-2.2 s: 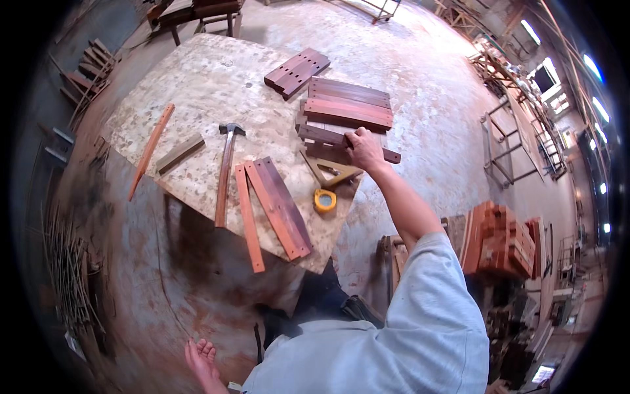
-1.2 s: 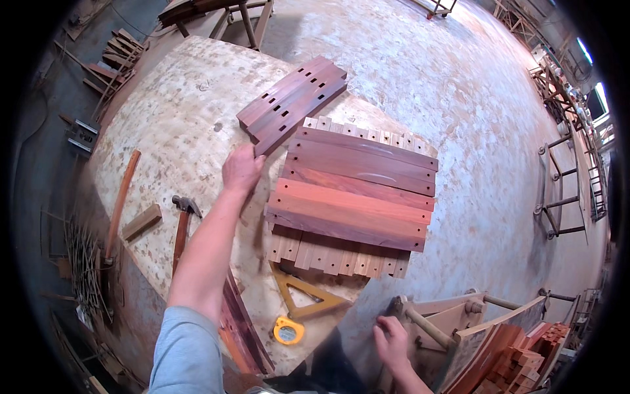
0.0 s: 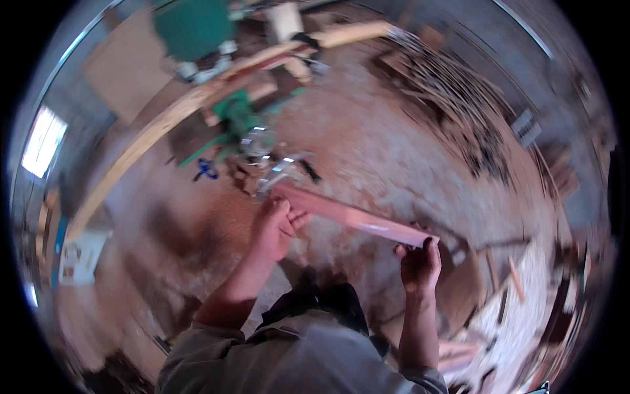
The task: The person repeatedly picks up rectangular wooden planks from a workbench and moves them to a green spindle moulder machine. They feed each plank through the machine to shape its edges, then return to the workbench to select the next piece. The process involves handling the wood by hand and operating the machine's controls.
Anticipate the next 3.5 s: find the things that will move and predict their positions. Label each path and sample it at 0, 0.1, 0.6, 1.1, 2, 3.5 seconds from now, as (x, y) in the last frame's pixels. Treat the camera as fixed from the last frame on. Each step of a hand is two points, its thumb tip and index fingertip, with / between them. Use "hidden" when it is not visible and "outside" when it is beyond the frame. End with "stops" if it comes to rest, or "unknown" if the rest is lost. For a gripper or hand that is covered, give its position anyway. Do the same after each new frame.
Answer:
dark reddish wooden plank: (352, 216) (296, 196) (168, 133) (177, 120) (194, 112) (192, 114)
left hand: (283, 205)/(287, 191) (244, 197)/(249, 187) (125, 172)/(128, 164) (144, 148)/(147, 145) (162, 136)/(164, 135) (163, 137)/(168, 139)
right hand: (435, 241)/(428, 228) (396, 210)/(388, 202) (347, 105)/(342, 109) (340, 120)/(337, 125) (317, 100)/(312, 107) unknown

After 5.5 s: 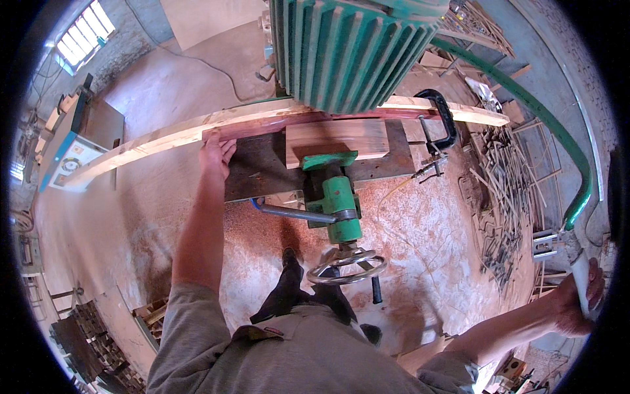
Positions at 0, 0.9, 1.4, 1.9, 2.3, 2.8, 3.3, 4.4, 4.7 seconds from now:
dark reddish wooden plank: (264, 125) (265, 126) (269, 123) (265, 125) (261, 130) (199, 139) (228, 200) (248, 180) (224, 169)
metal air blow gun: (432, 162) (432, 162) (432, 162) (432, 162) (432, 162) (432, 162) (432, 162) (445, 156) (479, 150)
black clamp lever: (293, 213) (293, 213) (293, 213) (293, 213) (312, 198) (381, 205) stops
long green feed lever with grey handle: (585, 172) (519, 194) (530, 189) (545, 74) hidden hidden hidden hidden hidden
left hand: (215, 130)/(220, 133) (243, 126)/(250, 125) (251, 124)/(259, 122) (254, 127)/(257, 127) (258, 125)/(259, 126) (182, 140)/(184, 139) (224, 213)/(223, 186) (169, 211)/(180, 206) (154, 205)/(164, 203)

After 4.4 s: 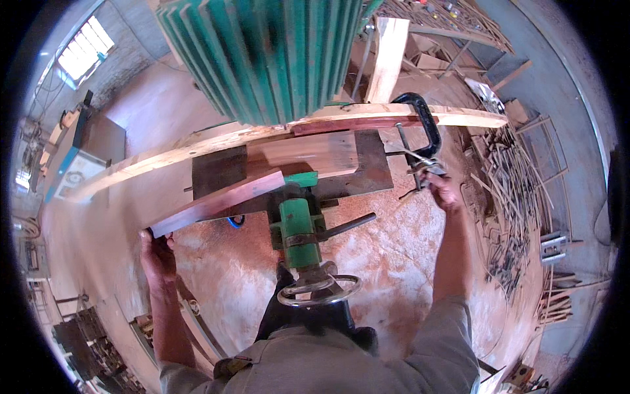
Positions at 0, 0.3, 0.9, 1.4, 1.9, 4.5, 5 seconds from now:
dark reddish wooden plank: (217, 201) (195, 191) (189, 164) (195, 153) (232, 146) (239, 146) (234, 145)
metal air blow gun: (428, 166) (464, 159) (426, 161) (421, 174) (425, 174) (420, 172) (420, 172)
left hand: (144, 231)/(155, 226) (133, 224)/(143, 222) (136, 189)/(144, 184) (139, 165)/(147, 167) (174, 155)/(179, 153) (188, 153)/(198, 155) (177, 155)/(196, 156)
right hand: (428, 174)/(426, 168) (459, 146)/(450, 151) (420, 168)/(421, 169) (427, 185)/(421, 176) (433, 181)/(429, 169) unknown

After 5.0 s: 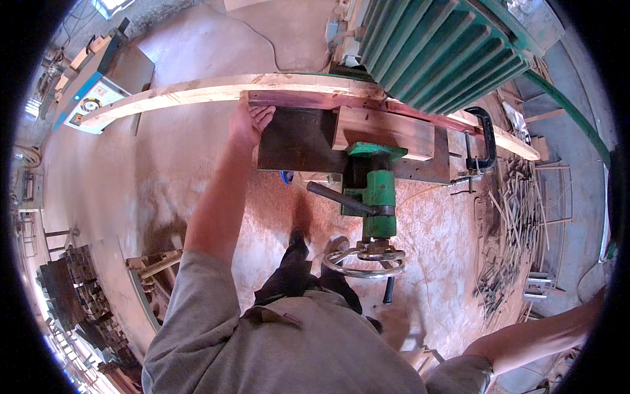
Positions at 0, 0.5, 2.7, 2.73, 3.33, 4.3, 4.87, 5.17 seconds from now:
metal air blow gun: (468, 177) (468, 177) (468, 177) (468, 177) (494, 166) (467, 184) stops
black clamp lever: (338, 197) (338, 197) (338, 197) (338, 197) (338, 197) (338, 197) (325, 198) (325, 201)
left hand: (242, 93)/(260, 99) (219, 128)/(226, 134) (236, 174)/(241, 174) (229, 179)/(234, 178) (239, 176)/(242, 174) (272, 94)/(279, 97) (288, 94)/(294, 97) (295, 97)/(298, 102)

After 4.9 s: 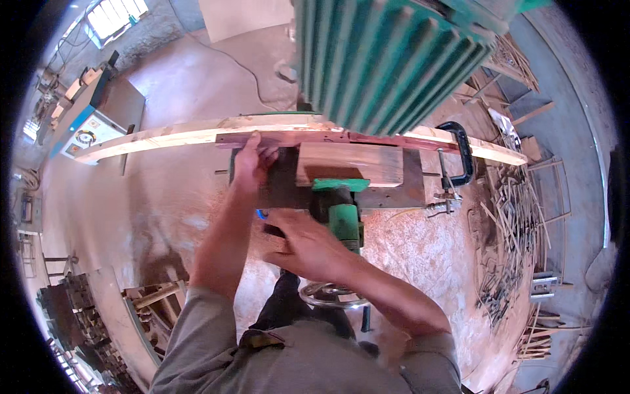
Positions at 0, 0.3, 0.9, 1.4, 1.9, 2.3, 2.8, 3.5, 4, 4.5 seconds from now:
dark reddish wooden plank: (281, 138) (282, 138) (281, 141) (206, 164) (368, 355) outside outside outside stops
black clamp lever: (287, 235) (290, 239) (404, 247) (383, 239) hidden hidden hidden hidden hidden hidden
left hand: (255, 134)/(262, 135) (261, 136)/(266, 140) (257, 140)/(262, 144) (170, 171)/(180, 165) (315, 339)/(332, 328) outside outside outside outside outside
right hand: (279, 248)/(281, 222) (255, 236)/(271, 233) (424, 216)/(421, 220) (432, 257)/(430, 249) (361, 371)/(361, 346) outside outside outside outside outside

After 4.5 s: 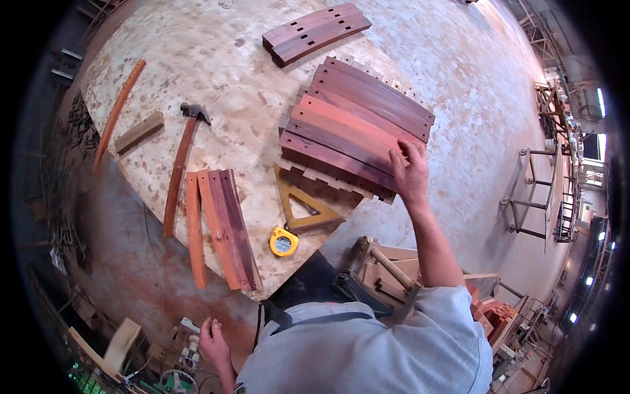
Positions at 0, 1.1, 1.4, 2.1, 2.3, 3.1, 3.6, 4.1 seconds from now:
dark reddish wooden plank: (323, 40) (323, 40) (323, 38) (283, 73) (218, 86) outside outside outside
left hand: (214, 324)/(210, 318) (211, 329)/(205, 323) (221, 341)/(214, 336) (221, 341)/(217, 337) (209, 335)/(204, 329) outside outside outside
right hand: (392, 153)/(398, 143) (318, 63)/(319, 57) (298, 61)/(299, 54) (273, 81)/(270, 78) (229, 94)/(221, 84) (179, 378)/(162, 376) outside (145, 393)/(144, 389)

